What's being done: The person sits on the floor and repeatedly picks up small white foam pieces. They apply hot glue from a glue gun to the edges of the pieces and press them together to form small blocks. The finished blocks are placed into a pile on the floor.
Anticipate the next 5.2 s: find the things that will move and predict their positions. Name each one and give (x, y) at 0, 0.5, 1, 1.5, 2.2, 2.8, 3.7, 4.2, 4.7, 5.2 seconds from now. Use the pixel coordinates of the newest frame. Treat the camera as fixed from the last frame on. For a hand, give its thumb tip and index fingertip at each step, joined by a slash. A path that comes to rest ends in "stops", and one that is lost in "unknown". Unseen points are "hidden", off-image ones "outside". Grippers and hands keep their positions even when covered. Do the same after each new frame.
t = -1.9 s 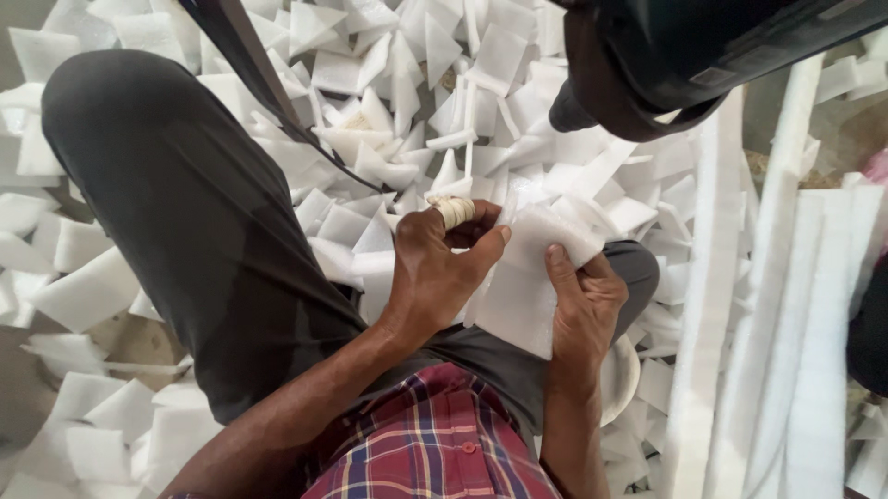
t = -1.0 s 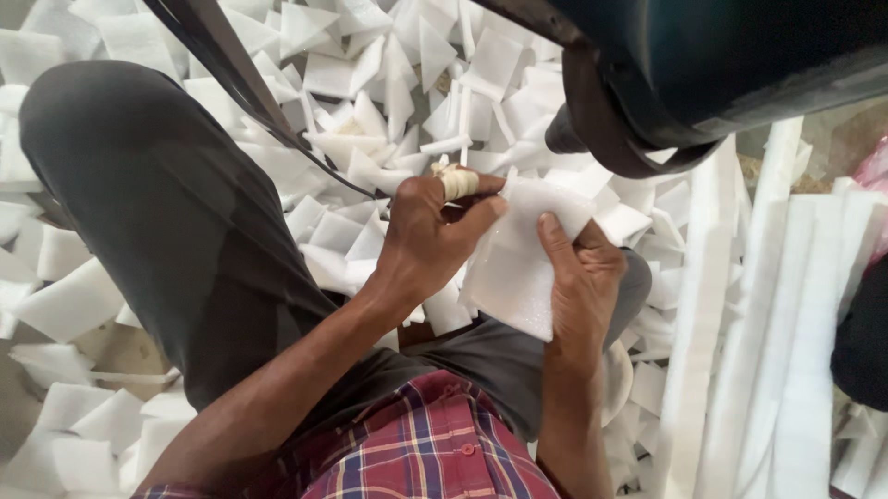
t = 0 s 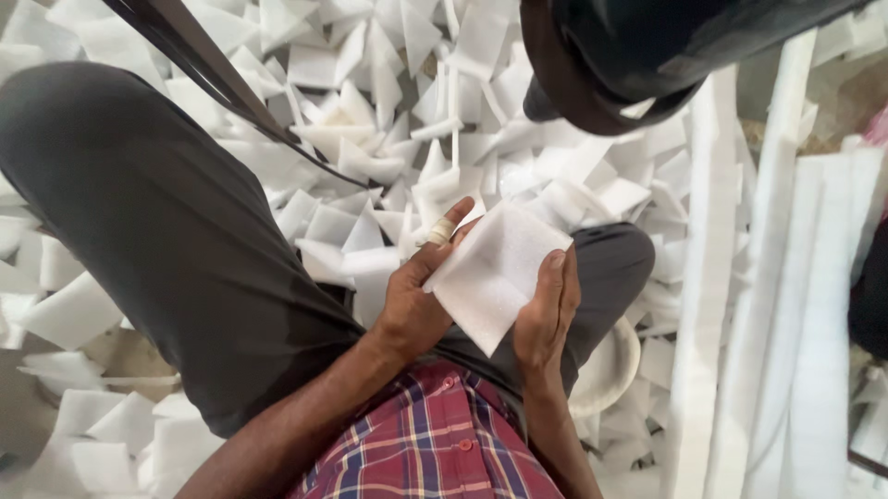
white foam corner block: (497, 272) (568, 278) hidden hidden hidden hidden hidden hidden hidden hidden
flat white foam square: hidden hidden hidden hidden hidden (439, 247) (430, 283) (420, 268) (435, 270) (463, 290)
angled white foam piece: hidden hidden hidden hidden (537, 274) (613, 245) (470, 293) (496, 282) (486, 285) (481, 293)
left hand: (441, 241)/(470, 204) (451, 284)/(463, 272) (413, 259)/(422, 245) (449, 286)/(435, 268) (379, 209)/(382, 209) (415, 222)/(409, 208) (429, 239)/(437, 235) (413, 259)/(422, 221) (433, 273)/(430, 215) (448, 311)/(490, 293)
right hand: (559, 253)/(540, 223) (576, 235)/(577, 199) (427, 147)/(446, 96) (528, 239)/(539, 201) (512, 304)/(533, 263) (635, 261)/(646, 251) (450, 314)/(470, 270) (498, 291)/(504, 274) (489, 294)/(525, 250) (498, 301)/(502, 273)

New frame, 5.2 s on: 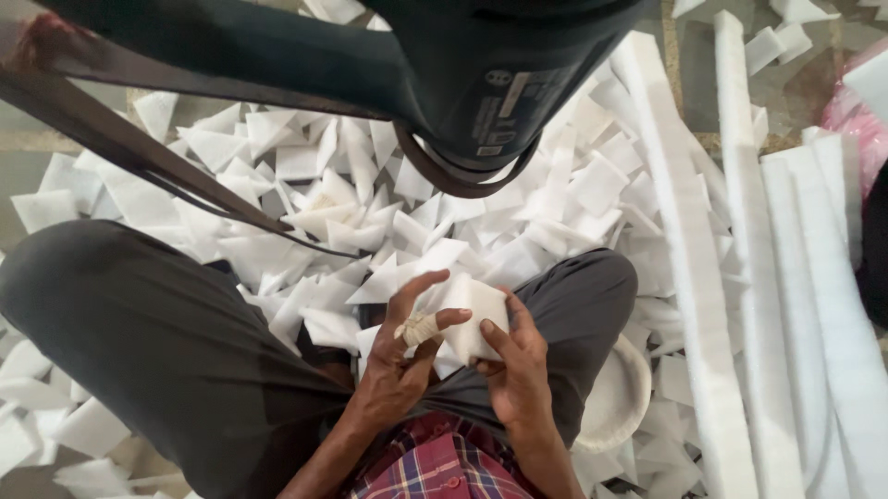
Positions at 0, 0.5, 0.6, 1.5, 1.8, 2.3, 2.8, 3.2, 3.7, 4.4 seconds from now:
flat white foam square: (444, 316) (439, 321) (436, 324) (431, 307) (433, 308) (436, 305) (451, 263) (448, 268) (445, 274) (450, 299)
angled white foam piece: (475, 317) (481, 322) (480, 324) (471, 312) (470, 312) (475, 306) (497, 261) (487, 193) (482, 272) (487, 300)
left hand: (434, 339)/(468, 316) (435, 338)/(446, 325) (434, 337)/(438, 308) (428, 317)/(421, 260) (437, 324)/(418, 262) (436, 317)/(420, 261) (359, 252)/(445, 211) (394, 145)/(495, 173) (407, 269)/(433, 235) (390, 300)/(432, 252)
right hand: (489, 322)/(495, 294) (476, 330)/(520, 282) (471, 331)/(518, 281) (470, 326)/(509, 270) (464, 326)/(509, 268) (464, 321)/(507, 258) (488, 274)/(534, 214) (494, 181)/(530, 134) (470, 286)/(509, 227) (501, 324)/(518, 259)

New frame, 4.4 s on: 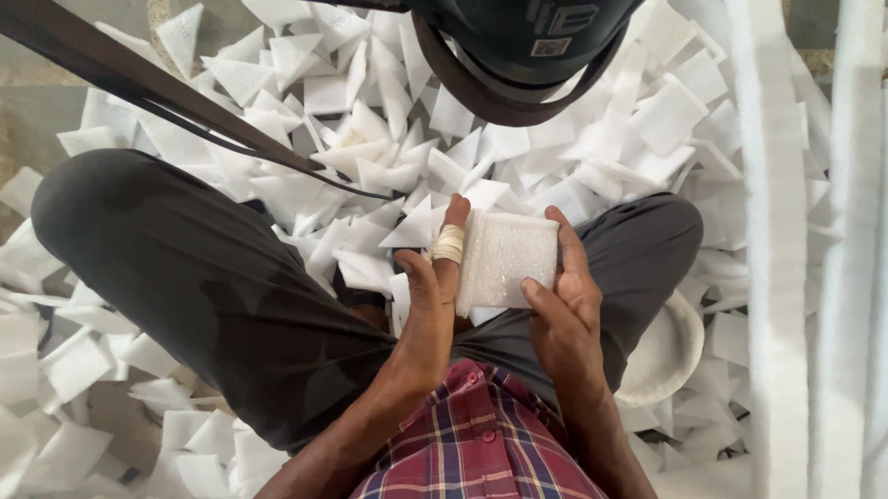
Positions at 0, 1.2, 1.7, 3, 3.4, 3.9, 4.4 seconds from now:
flat white foam square: (470, 261) (472, 220) (469, 152) (441, 140) (451, 188) (440, 267) (462, 178)
angled white foam piece: (513, 261) (521, 231) (516, 174) (481, 144) (495, 179) (476, 259) (508, 188)
left hand: (400, 263)/(452, 206) (470, 241)/(458, 180) (458, 180)/(446, 110) (449, 213)/(429, 190) (461, 241)/(446, 222) (436, 285)/(427, 243) (453, 206)/(452, 141)
right hand: (529, 287)/(552, 213) (520, 230)/(548, 183) (512, 166)/(545, 86) (498, 219)/(488, 222) (512, 245)/(505, 236) (504, 306)/(490, 283) (522, 235)/(516, 225)

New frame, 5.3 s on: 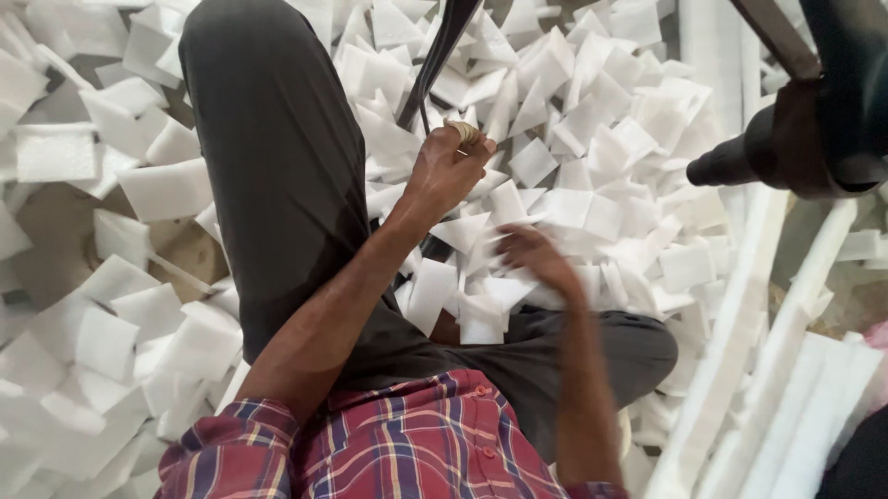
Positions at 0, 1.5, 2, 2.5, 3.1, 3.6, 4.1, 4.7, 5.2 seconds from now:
flat white foam square: hidden (529, 275) (511, 252) (540, 290) (543, 265) (572, 305) (560, 315) (560, 310) (557, 299)
angled white foam piece: hidden (608, 271) (575, 329) (583, 323) (534, 358) (579, 333) (584, 336) (586, 330) (579, 318)
left hand: (492, 141)/(486, 150) (507, 289)/(519, 276) (517, 240)/(527, 222) (549, 314)/(560, 281) (537, 279)/(552, 256) (565, 312)/(586, 269) (564, 318)/(575, 278) (560, 327)/(571, 282) (560, 313)/(564, 260)
right hand: (509, 260)/(495, 228) (596, 279)/(616, 270) (596, 344)/(606, 320) (579, 323)/(620, 306) (575, 343)/(592, 334) (630, 337)/(630, 326) (593, 336)/(623, 319) (594, 331)/(623, 313) (576, 318)/(611, 301)

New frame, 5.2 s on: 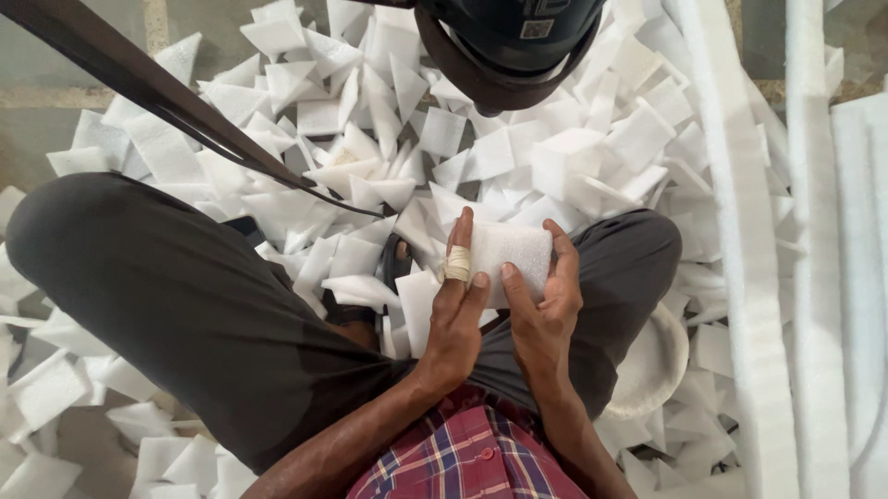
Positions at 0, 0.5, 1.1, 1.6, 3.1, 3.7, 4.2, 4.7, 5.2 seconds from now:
flat white foam square: (473, 261) (455, 243) (468, 236) (477, 231) (495, 242) (486, 247) (479, 252) (473, 257) (463, 159)
angled white foam piece: (511, 263) (500, 241) (485, 144) (511, 232) (537, 251) (527, 261) (516, 260) (513, 261) (512, 163)
left hand: (479, 274)/(462, 217) (376, 250)/(439, 190) (392, 130)/(440, 71) (444, 235)/(469, 189) (484, 245)/(486, 199) (492, 268)/(488, 203) (481, 262)/(476, 203) (446, 263)/(455, 208) (413, 143)/(446, 89)
right hand: (507, 266)/(545, 225) (495, 243)/(533, 193) (501, 126)/(540, 69) (502, 235)/(538, 189) (577, 278)/(562, 275) (534, 256)/(543, 222) (519, 246)/(525, 219) (509, 244)/(513, 218) (511, 127)/(514, 88)

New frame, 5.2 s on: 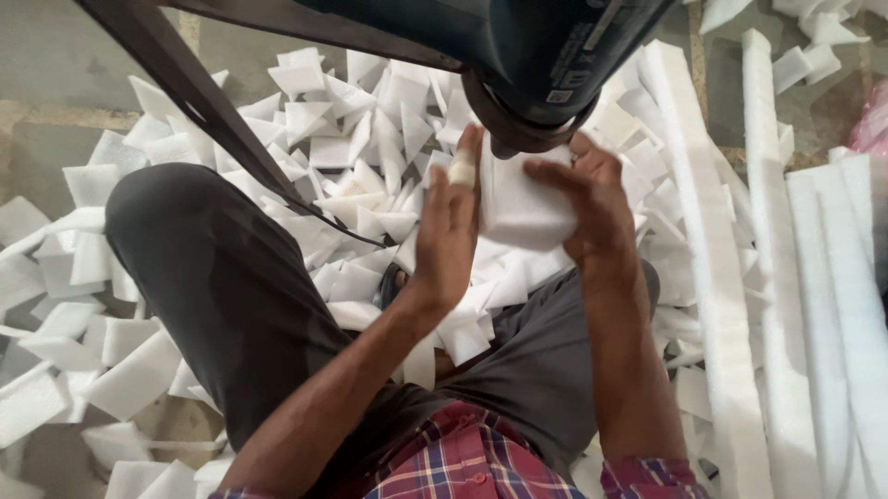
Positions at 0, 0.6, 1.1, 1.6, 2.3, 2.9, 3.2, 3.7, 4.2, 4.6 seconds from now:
flat white foam square: (487, 191) (475, 268) (470, 279) (451, 231) (461, 248) (489, 185) (483, 236) hidden hidden hidden
angled white foam piece: (529, 198) (502, 275) (501, 288) (489, 227) (497, 247) (534, 194) (522, 242) (501, 272) hidden hidden
left hand: (448, 173)/(474, 130) (488, 298)/(463, 233) (469, 300)/(462, 242) (428, 250)/(456, 223) (457, 240)/(454, 213) (486, 169)/(492, 145) (487, 221)/(490, 204) (466, 217)/(472, 214) (365, 180)/(378, 172) (372, 184)/(385, 177)
right hand: (530, 167)/(533, 135) (498, 256)/(499, 238) (513, 284)/(509, 244) (505, 269)/(492, 262) (527, 291)/(541, 250) (559, 191)/(580, 136) (541, 238)/(557, 189) (529, 267)/(535, 230) (626, 136)/(642, 101) (484, 233)/(495, 195)

